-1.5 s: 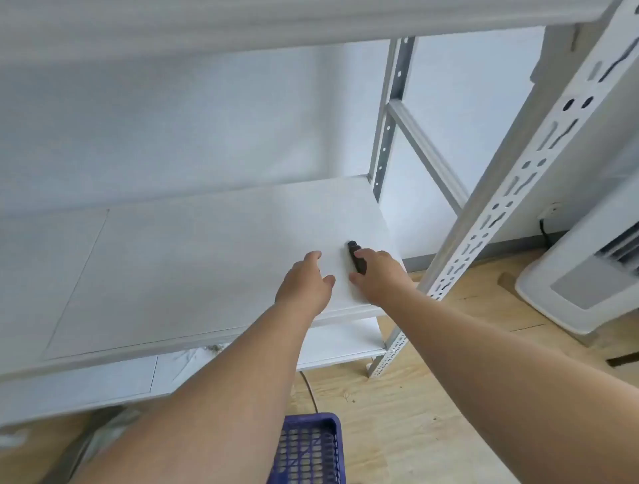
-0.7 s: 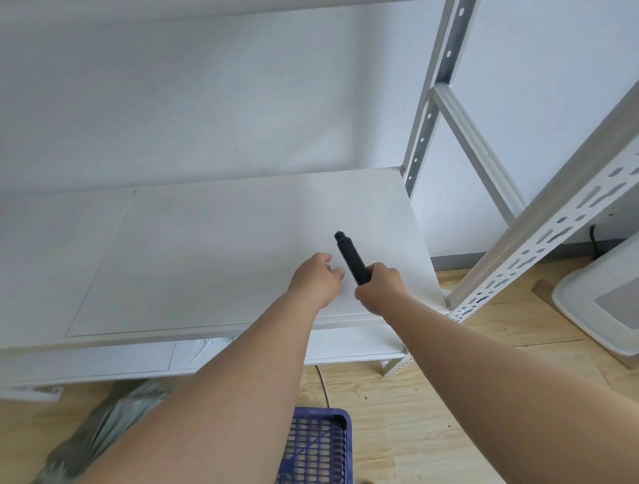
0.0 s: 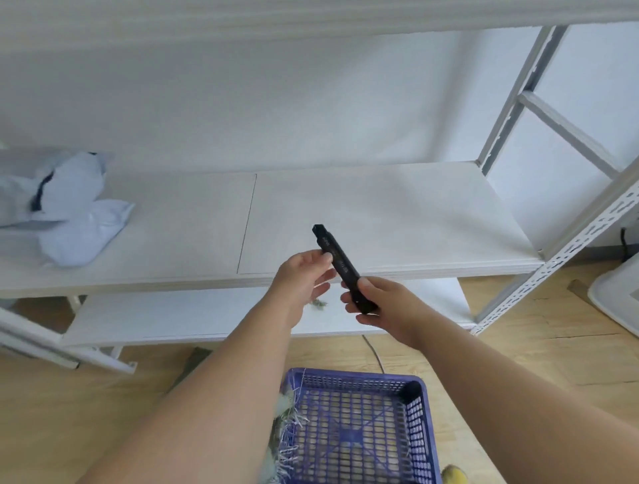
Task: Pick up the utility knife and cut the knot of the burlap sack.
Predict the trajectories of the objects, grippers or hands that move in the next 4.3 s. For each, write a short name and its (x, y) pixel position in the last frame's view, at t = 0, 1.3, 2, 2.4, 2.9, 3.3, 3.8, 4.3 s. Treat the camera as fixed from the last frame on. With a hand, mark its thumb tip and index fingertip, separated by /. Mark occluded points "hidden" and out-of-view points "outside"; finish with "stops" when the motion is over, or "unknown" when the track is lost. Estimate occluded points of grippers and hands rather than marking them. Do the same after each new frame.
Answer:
black utility knife: (345, 270) (263, 448) outside outside (240, 416) (242, 385) (239, 377) (216, 411)
green woven sack: (275, 424) (275, 424) (275, 424) (152, 454) (194, 440) (214, 446) (213, 455) (207, 462)
left hand: (330, 256)/(330, 256) (213, 422)/(215, 413) outside (211, 445)/(216, 443) (226, 397)/(220, 371) (216, 388)/(218, 389) (216, 429)/(212, 407) (202, 407)/(204, 413)
right hand: (360, 281)/(344, 286) (241, 439)/(249, 448) outside outside/(220, 475) (225, 419)/(235, 403) (231, 391)/(237, 374) (234, 386)/(234, 371) (207, 416)/(208, 405)

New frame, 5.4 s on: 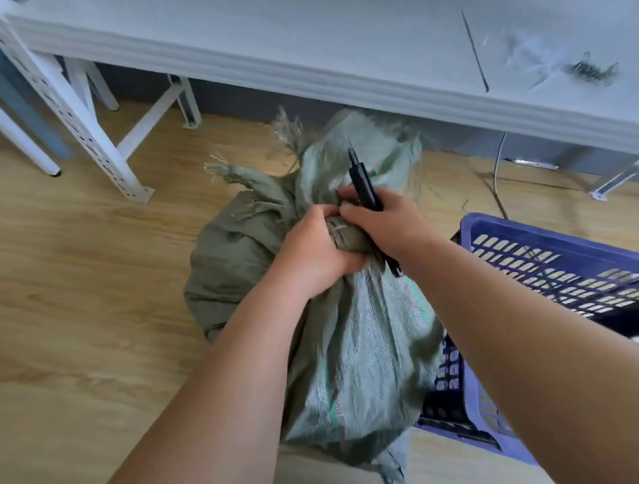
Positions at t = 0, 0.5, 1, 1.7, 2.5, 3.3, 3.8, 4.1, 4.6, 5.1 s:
black utility knife: (373, 208) (397, 209) (372, 220) (399, 206) (384, 263) (379, 265) (392, 283) (397, 276) (393, 281) (390, 279)
left hand: (375, 256)/(342, 205) (372, 281)/(357, 223) (334, 251)/(331, 233) (363, 235)/(355, 203) (343, 229)/(329, 209) (341, 228)/(328, 208) (343, 234)/(341, 212) (356, 228)/(346, 202) (343, 226)/(337, 205) (343, 224)/(339, 210)
right hand: (342, 209)/(337, 190) (374, 226)/(353, 200) (346, 238)/(341, 231) (362, 220)/(368, 219) (367, 252)/(376, 237) (362, 255)/(367, 235) (367, 241)/(370, 257) (371, 232)/(369, 250) (370, 238)/(366, 255) (368, 234)/(362, 253)

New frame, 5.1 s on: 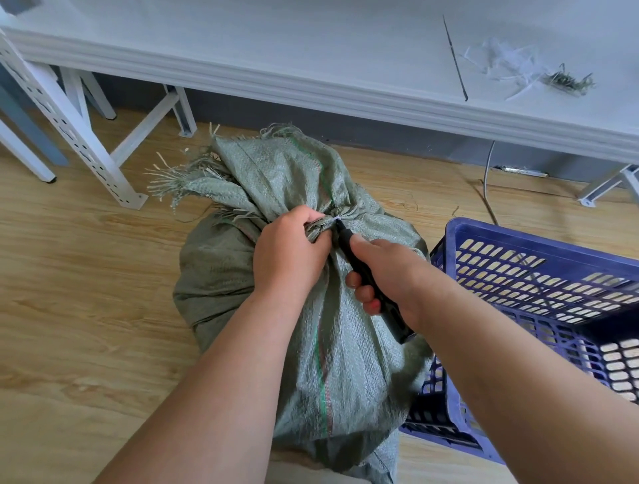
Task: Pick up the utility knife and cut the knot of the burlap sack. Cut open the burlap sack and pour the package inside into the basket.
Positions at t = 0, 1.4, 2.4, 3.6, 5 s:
black utility knife: (371, 280) (374, 286) (391, 267) (593, 90) (529, 240)
green woven sack: (315, 304) (321, 307) (314, 308) (386, 253) (353, 289)
left hand: (327, 227)/(323, 214) (327, 224)/(322, 210) (323, 223)/(319, 210) (487, 123)/(497, 86) (476, 361)/(504, 339)
right hand: (350, 236)/(344, 255) (353, 237)/(337, 267) (358, 203)/(354, 228) (556, 73)/(563, 72) (484, 237)/(503, 223)

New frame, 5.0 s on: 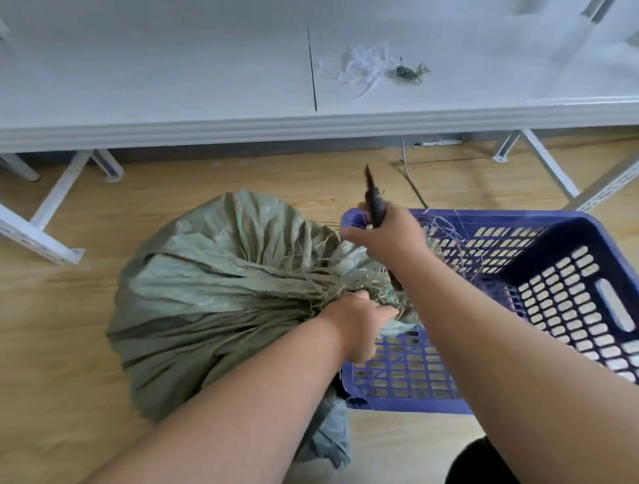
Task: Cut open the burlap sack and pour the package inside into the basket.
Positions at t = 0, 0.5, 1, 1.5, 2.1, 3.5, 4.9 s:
black utility knife: (380, 222) (372, 232) (430, 202) (399, 176) (418, 171) (323, 111) hidden
green woven sack: (240, 299) (240, 308) (282, 294) (294, 305) (307, 295) (289, 264) hidden
left hand: (365, 333)/(392, 307) (331, 317)/(317, 265) (219, 191)/(225, 193) (345, 154)/(335, 141) (322, 165)/(324, 156) (250, 105)/(259, 111) unknown
right hand: (339, 228)/(363, 210) (350, 246)/(359, 232) (418, 220)/(424, 203) (361, 169)/(379, 172) (391, 174)/(394, 166) (295, 120)/(300, 112) unknown

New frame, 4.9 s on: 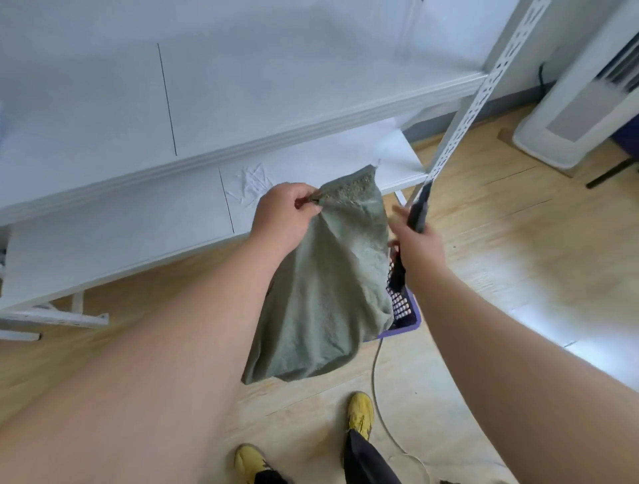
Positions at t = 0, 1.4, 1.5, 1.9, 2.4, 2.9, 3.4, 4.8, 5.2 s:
black utility knife: (412, 232) (398, 195) (404, 197) (383, 189) (382, 170) (366, 140) (366, 193) (450, 113) (462, 111)
green woven sack: (324, 289) (323, 276) (326, 273) (335, 264) (346, 265) (345, 256) (343, 273) (326, 229) (319, 231)
left hand: (317, 204)/(322, 197) (314, 211)/(314, 191) (297, 253)/(297, 216) (306, 184)/(311, 187) (315, 278)/(297, 229) (306, 207)/(288, 179) (301, 185)/(296, 192) (243, 162)/(231, 165) (239, 121)/(236, 130)
right hand: (390, 220)/(390, 214) (366, 200)/(376, 190) (371, 200)/(379, 188) (350, 193)/(361, 155) (358, 177)/(361, 165) (347, 156)/(345, 132) (329, 196)/(337, 155) (420, 103)/(427, 101) (448, 99)/(454, 99)

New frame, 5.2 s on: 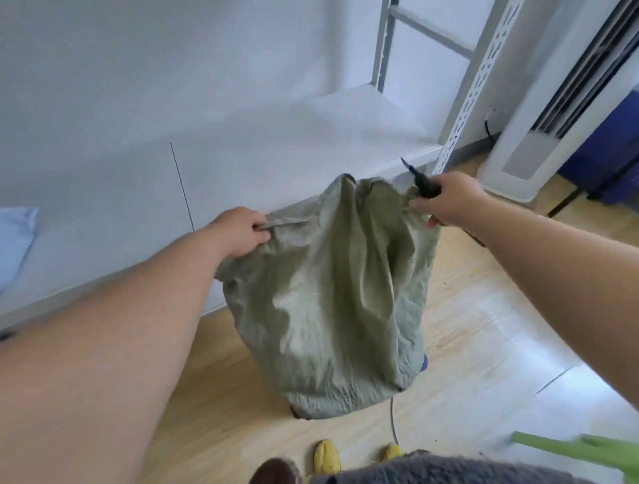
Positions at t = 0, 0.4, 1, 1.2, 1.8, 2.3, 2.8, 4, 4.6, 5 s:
black utility knife: (433, 192) (435, 183) (497, 159) (459, 197) (432, 212) (385, 230) (406, 212) (406, 192) (376, 238) (372, 204)
green woven sack: (334, 294) (356, 286) (407, 271) (413, 297) (416, 302) (385, 321) (377, 308) (352, 292) (363, 316) (371, 305)
left hand: (261, 213)/(259, 219) (320, 237)/(294, 198) (354, 185)/(349, 182) (376, 211)/(379, 216) (416, 199)/(409, 189) (382, 269)/(350, 267) (370, 250)/(340, 248) (250, 267)/(256, 256) (344, 214)/(347, 203) (372, 270)/(327, 228)
right hand: (421, 185)/(426, 183) (408, 189)/(407, 182) (488, 158)/(485, 157) (455, 197)/(451, 194) (401, 221)/(404, 198) (356, 228)/(367, 231) (384, 202)/(391, 196) (391, 188)/(391, 181) (339, 246)/(347, 225) (341, 218)/(340, 202)

